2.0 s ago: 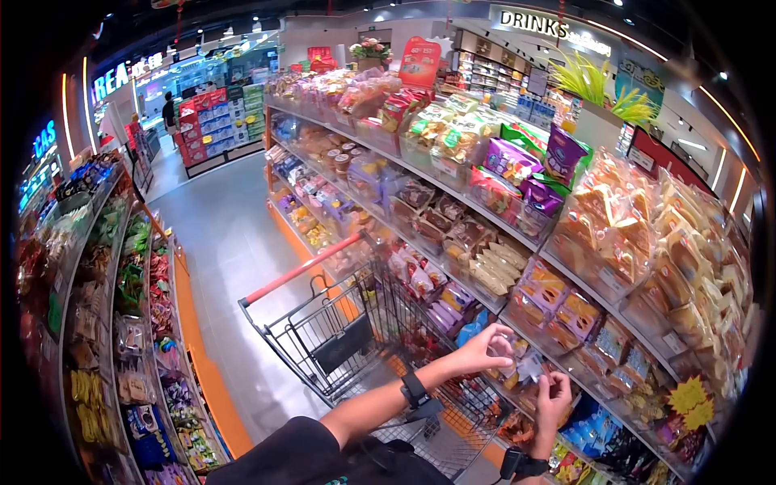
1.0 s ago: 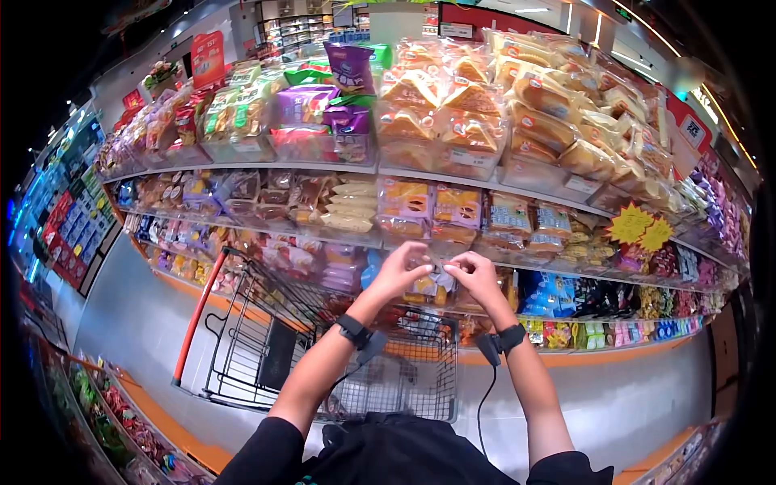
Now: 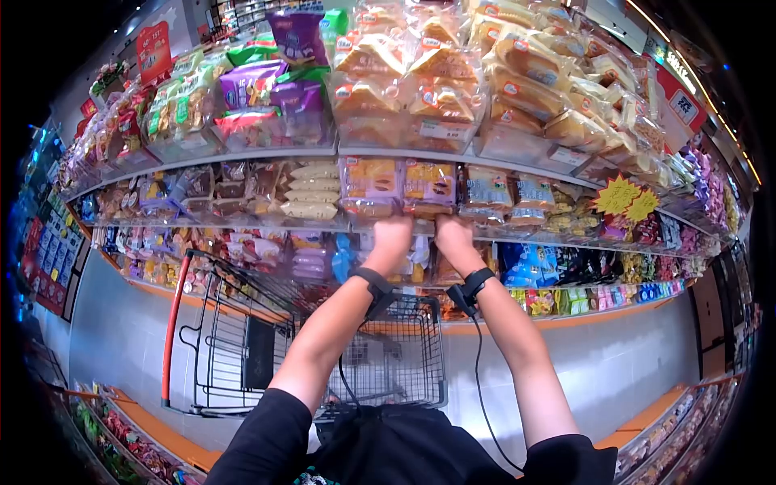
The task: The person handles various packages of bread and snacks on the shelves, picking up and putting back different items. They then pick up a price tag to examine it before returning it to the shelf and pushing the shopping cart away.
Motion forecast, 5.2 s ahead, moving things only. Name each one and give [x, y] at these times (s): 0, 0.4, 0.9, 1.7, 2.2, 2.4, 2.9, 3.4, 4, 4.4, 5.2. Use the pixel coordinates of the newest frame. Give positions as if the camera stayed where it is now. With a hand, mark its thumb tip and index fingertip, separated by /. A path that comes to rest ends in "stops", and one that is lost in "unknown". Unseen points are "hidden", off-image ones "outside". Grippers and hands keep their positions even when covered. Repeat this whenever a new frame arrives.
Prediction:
black wire shopping cart with red handle: [318, 344] [318, 344] [318, 344] [306, 341] [310, 349] [316, 354] [342, 378] [391, 396] [438, 402] [470, 401] [508, 381]
left hand: [403, 227]/[405, 225] [403, 230]/[403, 230] [392, 306]/[386, 283] [376, 377]/[369, 367] [356, 400]/[355, 407] [352, 409]/[354, 413] [357, 406]/[357, 410] [384, 403]/[386, 404] [417, 419]/[416, 417] [446, 428]/[448, 427] [473, 399]/[472, 399]
right hand: [438, 228]/[439, 226] [432, 236]/[433, 235] [423, 313]/[421, 303] [431, 376]/[432, 362] [444, 388]/[446, 384] [450, 391]/[453, 390] [474, 400]/[478, 399] [516, 411]/[519, 410] [550, 411]/[551, 408] [573, 420]/[574, 416] [600, 386]/[600, 383]

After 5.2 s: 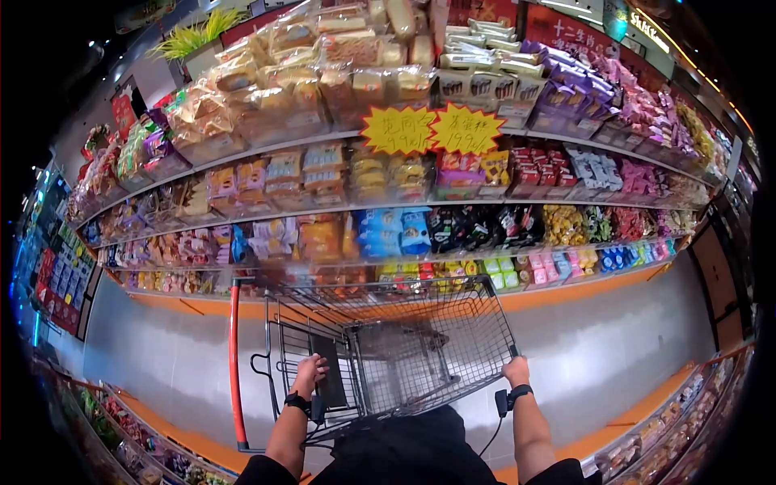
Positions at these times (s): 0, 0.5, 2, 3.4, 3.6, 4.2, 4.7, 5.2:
black wire shopping cart with red handle: [378, 352] [381, 348] [370, 326] [366, 332] stops
left hand: [316, 356]/[319, 357] [325, 366]/[324, 369] [321, 333]/[322, 337] [321, 327]/[313, 333] [322, 327]/[313, 333] [337, 328]/[303, 336] [337, 329]/[329, 334] [358, 316]/[353, 319]
right hand: [507, 368]/[512, 365] [509, 362]/[515, 359] [504, 338]/[510, 336] [477, 380]/[488, 379] [473, 382]/[487, 381] [474, 370]/[492, 368] [498, 357]/[505, 357] [495, 308]/[501, 311]

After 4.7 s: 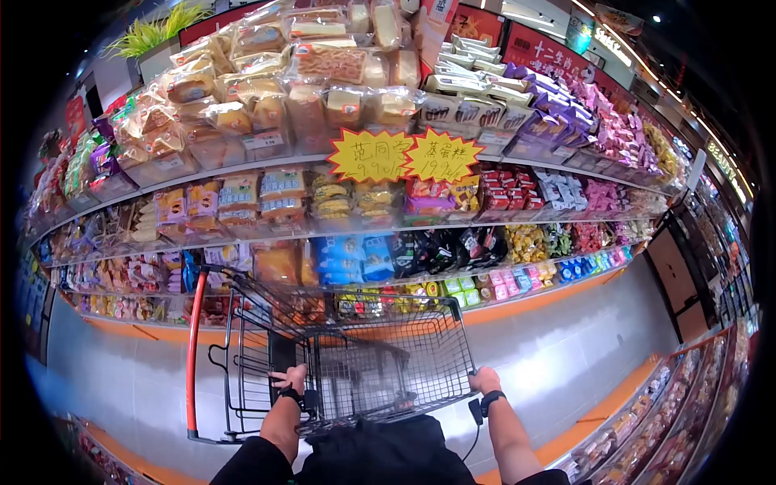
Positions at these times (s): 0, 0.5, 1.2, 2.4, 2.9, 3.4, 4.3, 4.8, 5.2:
left hand: [304, 366]/[296, 369] [325, 350]/[319, 352] [366, 316]/[364, 315] [348, 309]/[346, 308] [317, 318]/[322, 322] [303, 327]/[306, 325] [317, 338]/[321, 337] [312, 332]/[316, 331] [310, 342]/[314, 340]
right hand: [471, 380]/[478, 379] [464, 332]/[469, 335] [435, 300]/[437, 306] [418, 305]/[414, 303] [389, 314]/[385, 316] [382, 314]/[371, 322] [396, 320]/[388, 323] [396, 314]/[392, 321] [396, 323]/[393, 327]

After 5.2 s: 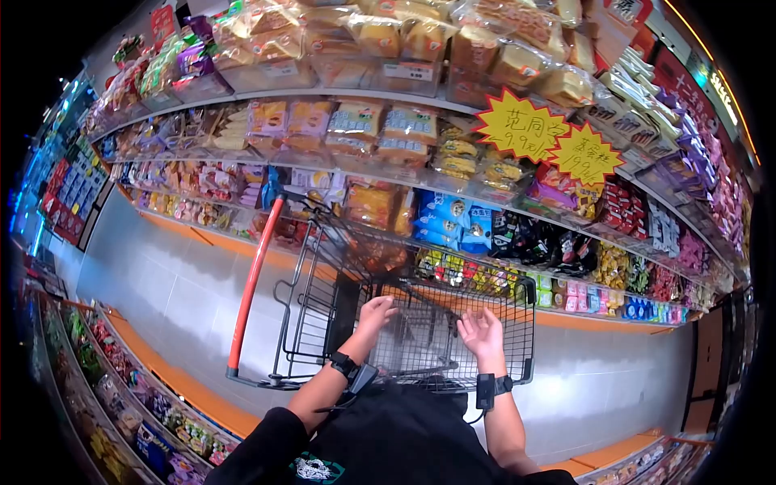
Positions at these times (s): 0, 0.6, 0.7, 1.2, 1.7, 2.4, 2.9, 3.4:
black wire shopping cart with red handle: [386, 310] [386, 310] [386, 310] [386, 310] [386, 310] [399, 329] [417, 331] [457, 343]
left hand: [389, 299]/[393, 297] [379, 307]/[385, 306] [376, 305]/[385, 306] [389, 316]/[392, 314] [416, 333]/[417, 332] [419, 385]/[425, 372] [435, 400]/[433, 395] [456, 422]/[452, 418]
right hand: [484, 307]/[480, 310] [473, 307]/[466, 303] [475, 305]/[468, 303] [499, 322]/[491, 327] [538, 341]/[524, 349] [558, 354]/[541, 358] [567, 367]/[541, 367] [590, 389]/[574, 383]

